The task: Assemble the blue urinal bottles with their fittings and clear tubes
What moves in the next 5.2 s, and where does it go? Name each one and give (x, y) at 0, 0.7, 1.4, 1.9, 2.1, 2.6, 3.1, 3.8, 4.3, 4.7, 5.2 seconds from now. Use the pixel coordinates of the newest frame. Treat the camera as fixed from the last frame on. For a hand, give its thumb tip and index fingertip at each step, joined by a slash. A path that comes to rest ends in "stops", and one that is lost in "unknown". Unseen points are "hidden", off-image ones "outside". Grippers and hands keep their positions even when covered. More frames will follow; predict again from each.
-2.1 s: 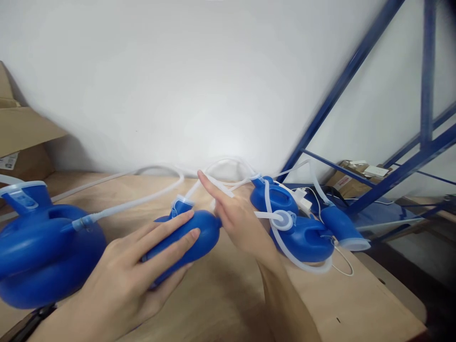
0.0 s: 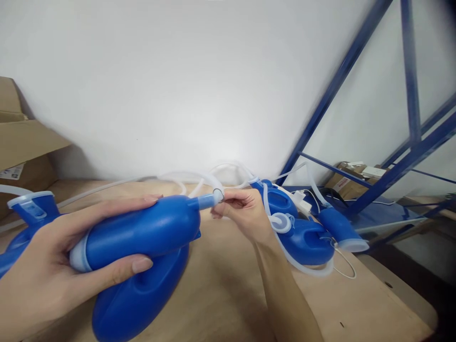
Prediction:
blue urinal bottle: (141, 290) (141, 290) (141, 290) (141, 290) (141, 290) (141, 290) (141, 290) (141, 290) (141, 290) (141, 290) (174, 294)
blue funnel cup with hook: (141, 234) (151, 215) (147, 212) (145, 209) (151, 206) (157, 206) (163, 203) (171, 207) (177, 212) (125, 197) (132, 255)
clear corrugated tube: (199, 175) (196, 165) (195, 165) (191, 153) (197, 146) (199, 147) (200, 149) (229, 137) (215, 148) (165, 161) (207, 158)
left hand: (148, 245)/(147, 198) (135, 232)/(167, 218) (133, 225)/(168, 213) (128, 223)/(166, 221) (132, 220)/(169, 224) (140, 223)/(171, 228) (151, 217)/(178, 222) (150, 229)/(181, 225) (163, 230)/(189, 218) (130, 204)/(125, 179) (133, 264)/(137, 230)
right hand: (209, 206)/(210, 207) (197, 216)/(199, 217) (196, 215)/(201, 221) (193, 209)/(197, 219) (202, 204)/(202, 219) (204, 204)/(213, 223) (205, 199)/(207, 216) (216, 178)/(219, 179) (217, 179)/(222, 179) (192, 194)/(191, 191) unknown

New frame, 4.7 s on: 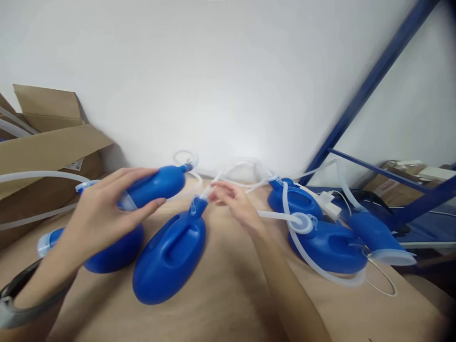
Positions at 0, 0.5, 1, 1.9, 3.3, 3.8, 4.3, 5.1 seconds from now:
blue urinal bottle with funnel and tube attached: (113, 249) (113, 249) (113, 249) (111, 241) (121, 207) stops
blue urinal bottle: (170, 255) (193, 267) (221, 282) (223, 229) (174, 187) (178, 193) (175, 193) (178, 196)
blue urinal bottle: (331, 248) (331, 248) (331, 248) (331, 248) (331, 248) (291, 242) (254, 223) (214, 215)
blue urinal bottle: (295, 201) (295, 201) (295, 201) (295, 201) (295, 201) (295, 201) (295, 201) (250, 207)
blue funnel cup with hook: (155, 186) (160, 236) (216, 243) (229, 200) (164, 174) stops
blue funnel cup with hook: (379, 237) (379, 237) (379, 237) (379, 237) (379, 237) (326, 235) (283, 217) (216, 201)
clear corrugated tube: (187, 158) (225, 156) (240, 157) (224, 156) (248, 151) stops
clear corrugated tube: (313, 266) (313, 266) (313, 266) (313, 266) (313, 266) (354, 181) (326, 181) (330, 157)
left hand: (159, 193)/(155, 171) (161, 243)/(163, 215) (208, 267)/(205, 206) (94, 230)/(92, 211) (176, 203)/(178, 187) (184, 211)/(187, 202) (184, 213)/(187, 203) (220, 232)/(198, 198)

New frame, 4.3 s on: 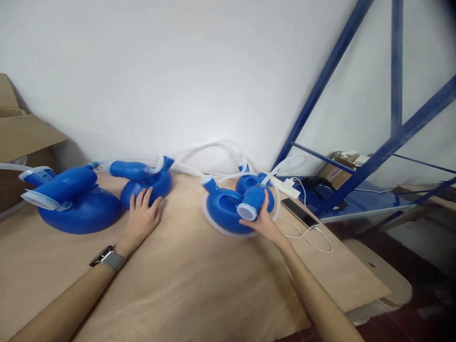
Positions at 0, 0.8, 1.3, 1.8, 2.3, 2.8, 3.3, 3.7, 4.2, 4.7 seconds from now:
blue urinal bottle: (228, 211) (189, 207) (193, 200) (192, 190) (190, 190) (187, 189) (182, 186) (185, 192) (187, 191) (190, 190)
blue urinal bottle: (251, 186) (222, 196) (224, 196) (225, 195) (224, 193) (230, 191) (251, 195) (288, 192) (269, 239) (257, 290)
blue funnel cup with hook: (252, 202) (191, 194) (188, 185) (174, 176) (171, 176) (164, 174) (165, 167) (177, 175) (176, 176) (185, 176)
blue funnel cup with hook: hidden (259, 196) (259, 196) (254, 206) (232, 236) (226, 226) (266, 216) (322, 232) (322, 264) (320, 289)
clear corrugated tube: (279, 167) (274, 144) stops
clear corrugated tube with cap: (221, 229) (221, 229) (221, 229) (227, 228) (207, 227) (204, 224) (223, 220) (220, 224) (190, 256) (218, 300)
left hand: (158, 208)/(162, 198) (195, 222)/(171, 191) (204, 212)/(197, 192) (196, 201)/(185, 184) (195, 201)/(182, 183) (190, 199)/(177, 181) (183, 196)/(173, 177) (189, 203)/(182, 185) (191, 202)/(184, 183) (196, 201)/(192, 184)
right hand: (240, 219)/(265, 188) (224, 193)/(231, 176) (226, 196)/(230, 183) (235, 189)/(242, 185) (214, 204)/(220, 203) (218, 195)/(218, 193) (252, 185)/(252, 191) (311, 187)/(309, 201) (276, 232)/(279, 243) (278, 297)/(271, 303)

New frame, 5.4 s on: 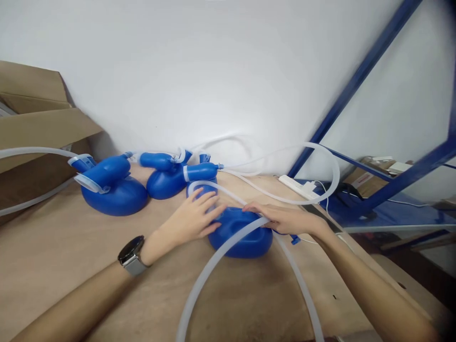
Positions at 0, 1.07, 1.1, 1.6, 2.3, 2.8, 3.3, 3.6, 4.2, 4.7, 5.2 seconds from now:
blue urinal bottle: (241, 233) (227, 232) (227, 232) (226, 230) (227, 226) stops
blue funnel cup with hook: (295, 237) (295, 237) (295, 237) (295, 237) (286, 210) (236, 201) (221, 191) (236, 181) (217, 190) (222, 189) (197, 182)
clear corrugated tube with cap: (203, 276) (189, 266) (189, 266) (192, 265) (326, 253) (362, 200) (320, 175) (329, 190) (334, 189) (349, 181) (327, 197)
white plastic ring: hidden (189, 224) (189, 224) (194, 217) (169, 219) (175, 221) (181, 222) (185, 223) stops
white plastic ring: hidden hidden hidden hidden hidden (208, 202) (197, 193) (210, 175) (195, 188) (174, 213) (172, 213)
left hand: (219, 221)/(225, 207) (174, 190)/(170, 199) (178, 193)/(173, 200) (203, 223)/(185, 232) (184, 215)/(182, 220) (224, 213)/(219, 181) (214, 208)/(200, 182) (203, 192)/(189, 177) (200, 199)/(197, 198) (174, 212)/(164, 216) (201, 194)/(193, 167)
right hand: (262, 224)/(241, 214) (241, 221)/(218, 212) (242, 221)/(218, 212) (239, 221)/(218, 209) (293, 193)/(277, 186) (311, 167)/(292, 175) (234, 180)/(228, 172) (251, 171)/(245, 164) (228, 178)/(222, 174) (232, 173)/(226, 173) (241, 170)/(226, 173)

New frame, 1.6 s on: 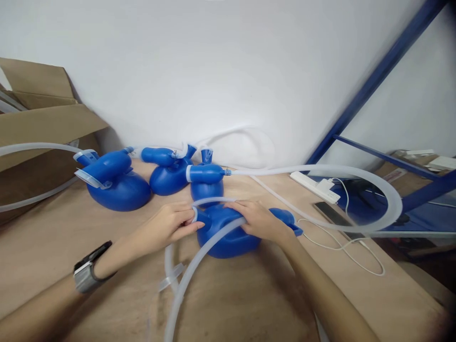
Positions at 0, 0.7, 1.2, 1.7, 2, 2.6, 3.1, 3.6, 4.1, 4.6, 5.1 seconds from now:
blue funnel cup with hook: (284, 219) (299, 212) (240, 199) (223, 188) (240, 178) (218, 187) (225, 186) (195, 178) (192, 174) (211, 191) (225, 232)
clear corrugated tube with cap: (192, 266) (351, 271) (407, 204) (350, 172) (360, 191) (367, 189) (386, 179) (358, 201) (360, 213) (349, 239) (441, 220)
white plastic ring: (193, 216) (168, 218) (173, 220) (179, 222) (183, 224) stops
white plastic ring: hidden hidden (208, 201) (193, 192) (209, 171) (190, 186) (171, 212) stops
translucent plastic lid: hidden hidden hidden (191, 193) (185, 188) hidden hidden hidden hidden hidden (140, 213)
left hand: (202, 223)/(183, 232) (183, 213)/(181, 219) (225, 213)/(221, 178) (213, 208)/(199, 178) (201, 190)/(187, 173) (197, 198)/(196, 196) (173, 210)/(163, 214) (198, 193)/(191, 162) (191, 187)/(182, 157) (197, 203)/(206, 185) (212, 202)/(217, 244)
right hand: (244, 221)/(222, 207) (308, 193)/(288, 184) (332, 161)/(308, 171) (236, 176)/(230, 168) (257, 166)/(250, 158) (230, 174)/(223, 169) (236, 169)/(229, 169) (244, 165)/(227, 169) (236, 162)/(238, 180) (272, 152)/(261, 168) (346, 163)/(331, 211)

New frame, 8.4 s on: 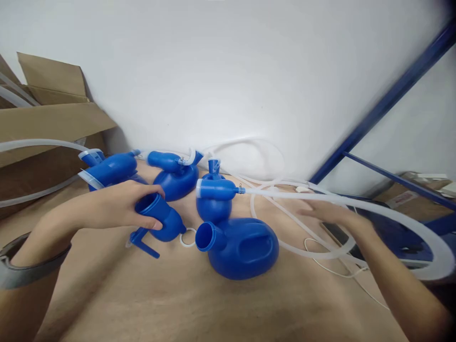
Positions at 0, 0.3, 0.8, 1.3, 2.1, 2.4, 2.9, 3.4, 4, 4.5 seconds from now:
blue funnel cup with hook: (217, 189) (217, 189) (213, 190) (218, 191) (221, 195) (225, 199) (218, 196) (222, 196) (218, 190) (201, 177)
blue funnel cup with hook: (161, 227) (157, 242) (165, 236) stops
white plastic ring: (199, 188) (199, 188) (199, 188) (204, 190) (207, 189) (192, 200) (185, 213) stops
right hand: (295, 209)/(292, 197) (240, 206)/(236, 214) (210, 204)/(208, 180) (214, 204)/(209, 179) (218, 207)/(214, 181) (223, 212)/(216, 187) (215, 211)/(214, 185) (220, 201)/(214, 186) (219, 184)/(208, 186) (231, 190)/(230, 171)

